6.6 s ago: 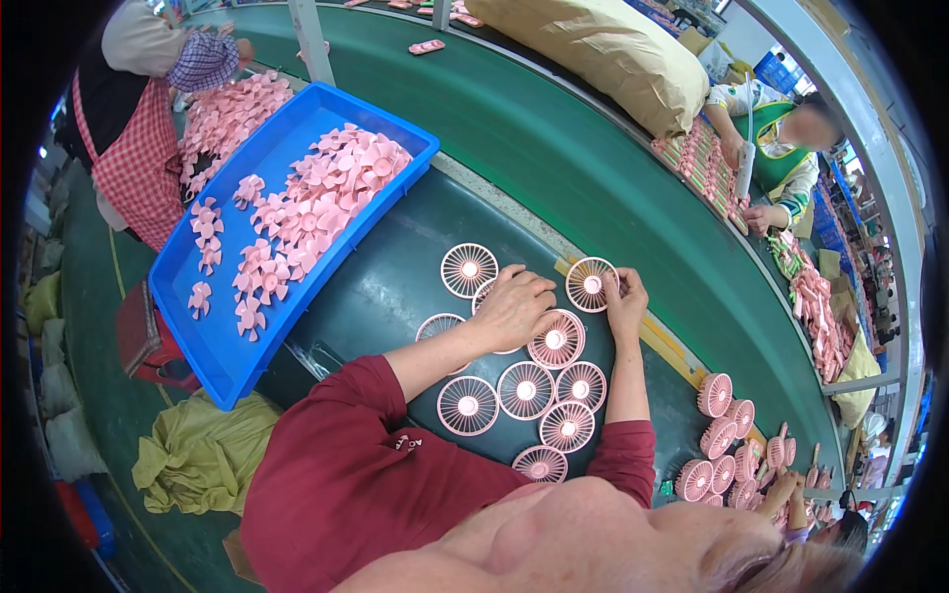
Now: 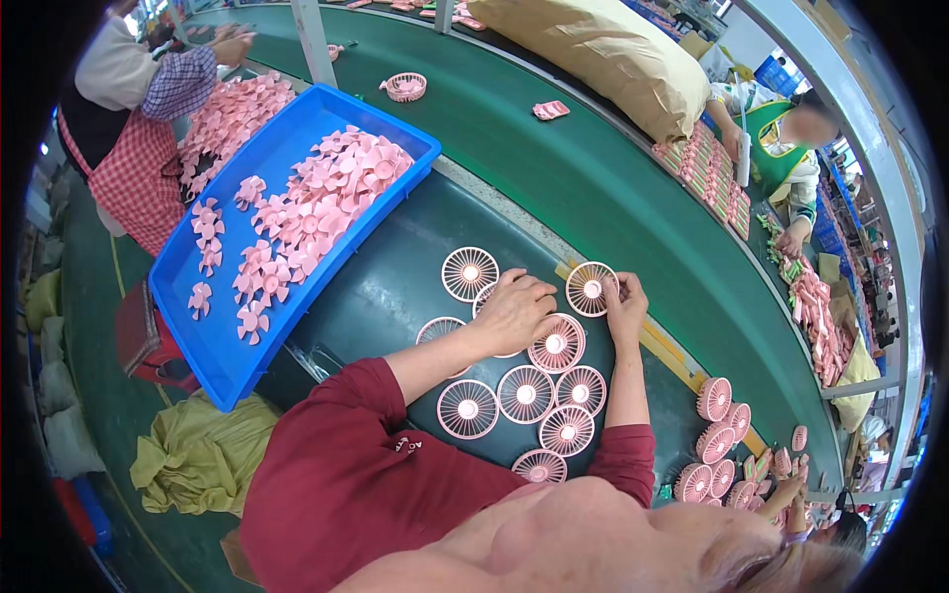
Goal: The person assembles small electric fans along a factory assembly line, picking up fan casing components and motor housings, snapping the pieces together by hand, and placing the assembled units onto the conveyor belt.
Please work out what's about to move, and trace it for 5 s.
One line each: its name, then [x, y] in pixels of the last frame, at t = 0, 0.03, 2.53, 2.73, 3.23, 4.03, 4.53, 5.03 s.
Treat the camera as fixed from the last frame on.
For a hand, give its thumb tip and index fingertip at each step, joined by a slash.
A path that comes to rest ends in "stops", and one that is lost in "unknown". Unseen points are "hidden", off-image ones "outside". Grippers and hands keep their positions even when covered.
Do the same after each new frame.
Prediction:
pink fan housing with blades: [405, 87] [405, 87] [405, 87] [405, 87] [405, 87] [405, 87] [405, 87] [522, 145]
right hand: [603, 279]/[607, 280] [603, 279]/[607, 280] [604, 279]/[608, 280] [603, 279]/[607, 279] [603, 278]/[607, 279] [569, 297]/[588, 276] [557, 309]/[581, 274] [552, 309]/[576, 275]

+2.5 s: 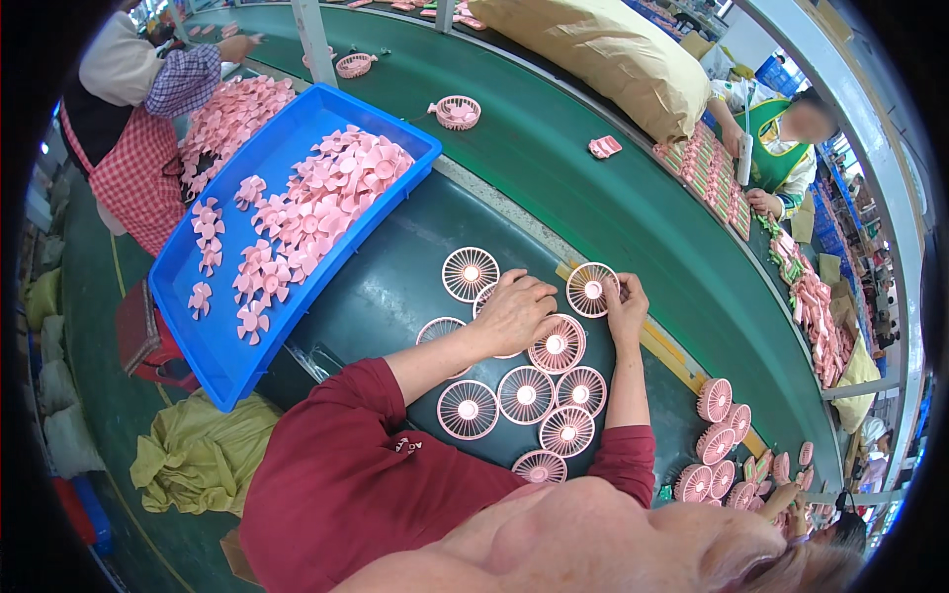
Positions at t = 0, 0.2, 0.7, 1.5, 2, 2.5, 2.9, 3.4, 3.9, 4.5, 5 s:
pink round fan grille: [593, 289] [593, 290] [593, 291] [594, 293] [599, 292] [617, 296] [665, 297] [670, 342] [683, 357] [706, 361] [705, 319]
pink fan housing with blades: [458, 113] [458, 113] [458, 113] [458, 113] [458, 113] [551, 154] [613, 231] [673, 334] [718, 377] [732, 376] [709, 325]
right hand: [604, 280]/[609, 280] [604, 280]/[608, 280] [604, 279]/[608, 280] [570, 298]/[589, 277] [558, 309]/[582, 275] [553, 310]/[577, 276] [579, 286]/[614, 256] [550, 307]/[584, 264] [546, 310]/[596, 266] [601, 292]/[604, 257] [647, 281]/[675, 272]

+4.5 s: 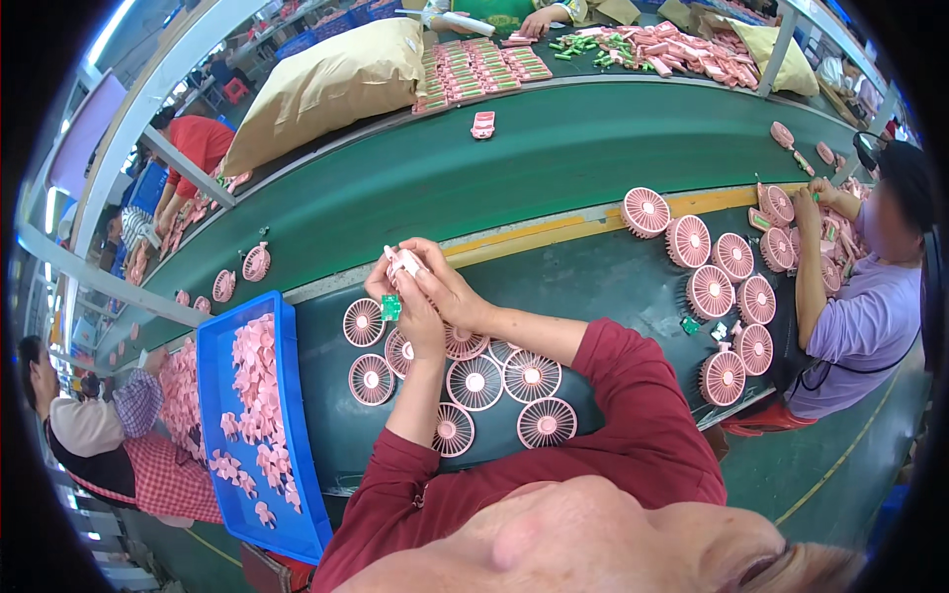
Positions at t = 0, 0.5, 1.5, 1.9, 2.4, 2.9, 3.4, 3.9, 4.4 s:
pink round fan grille: [408, 271] [505, 191] [530, 191] stops
pink fan housing with blades: [400, 270] [505, 193] [532, 196] stops
pink round fan grille: [463, 337] [463, 337] [459, 248] [444, 261] [431, 265] [402, 269] [386, 298] [375, 275] [410, 233]
pink fan housing with blades: [257, 262] [257, 262] [257, 262] [277, 254] [306, 250] [379, 267] [357, 313] [356, 286] [411, 238]
left hand: [397, 274]/[390, 262] [401, 292]/[384, 274] [407, 260]/[380, 228] [316, 250]/[297, 234] [316, 239]/[307, 237] [406, 235]/[407, 229] [407, 247]/[429, 234] [443, 241]/[420, 229] [316, 227]/[300, 222]
right hand: [417, 271]/[402, 246] [489, 202]/[500, 171] [460, 246]/[455, 222] [459, 273]/[449, 238] [462, 280]/[444, 241] [440, 275]/[427, 223] [429, 294]/[414, 242] [451, 219]/[432, 219] [480, 232]/[472, 203]

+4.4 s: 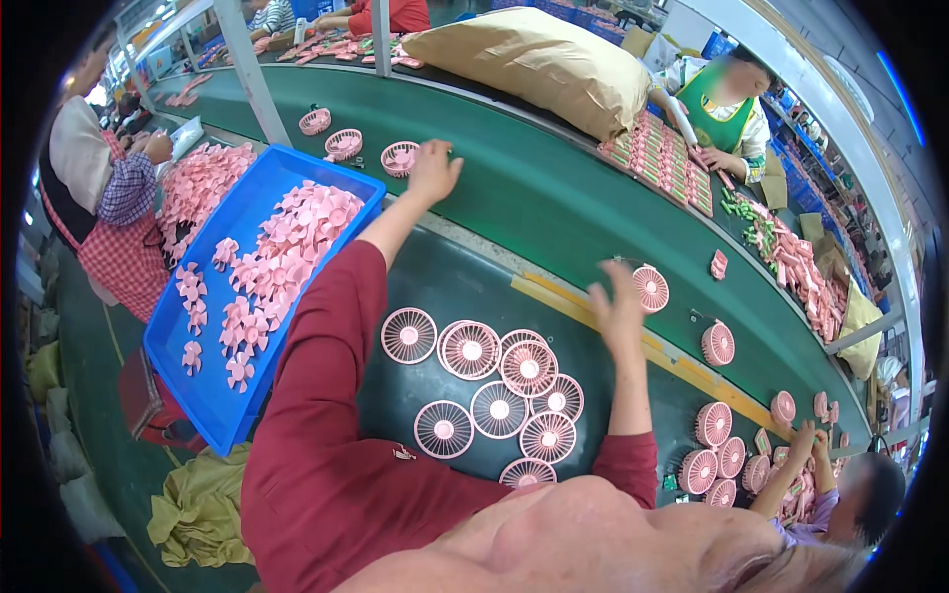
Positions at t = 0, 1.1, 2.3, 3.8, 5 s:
pink round fan grille: [472, 350] [526, 288] [554, 317] [614, 280] [679, 325]
pink fan housing with blades: [400, 159] [495, 232] [560, 320] [613, 282] [675, 327]
pink round fan grille: [529, 369] [529, 369] [529, 369] [529, 369] [567, 300]
pink fan housing with blades: [344, 145] [344, 145] [344, 145] [344, 145] [513, 275]
left hand: [456, 163]/[446, 146] [479, 216]/[490, 220] [500, 268]/[533, 273] [534, 271]/[536, 255] [499, 242]/[509, 241]
right hand: [591, 295]/[604, 268] [539, 303]/[538, 302] [529, 308]/[541, 271] [596, 278]/[620, 256] [559, 301]/[578, 298]

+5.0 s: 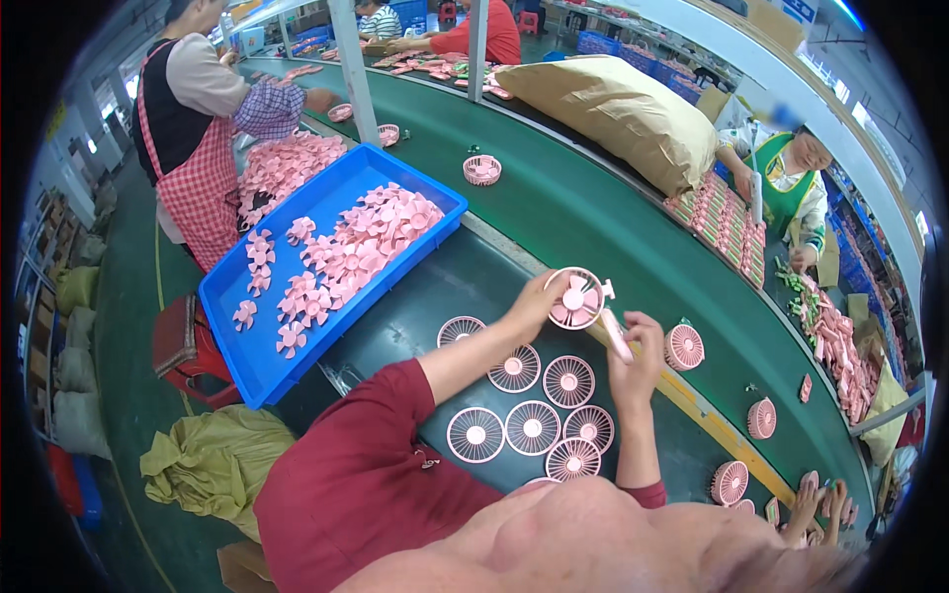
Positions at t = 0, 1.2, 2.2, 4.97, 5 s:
pink round fan grille: [615, 335] [596, 326] [691, 338] stops
pink fan housing with blades: [574, 298] [584, 324] [687, 340] stops
pink round fan grille: [568, 381] [568, 381] [568, 383] [619, 322] [623, 320]
pink fan housing with blades: [482, 170] [482, 170] [530, 193] [598, 298] [603, 295]
left hand: [563, 274]/[571, 276] [580, 319]/[583, 308] [528, 202]/[519, 181] [607, 322]/[609, 297] [609, 324]/[611, 297]
right hand: [608, 336]/[626, 335] [592, 335]/[597, 304] [536, 399]/[538, 354] [623, 346]/[625, 304] [627, 345]/[627, 303]

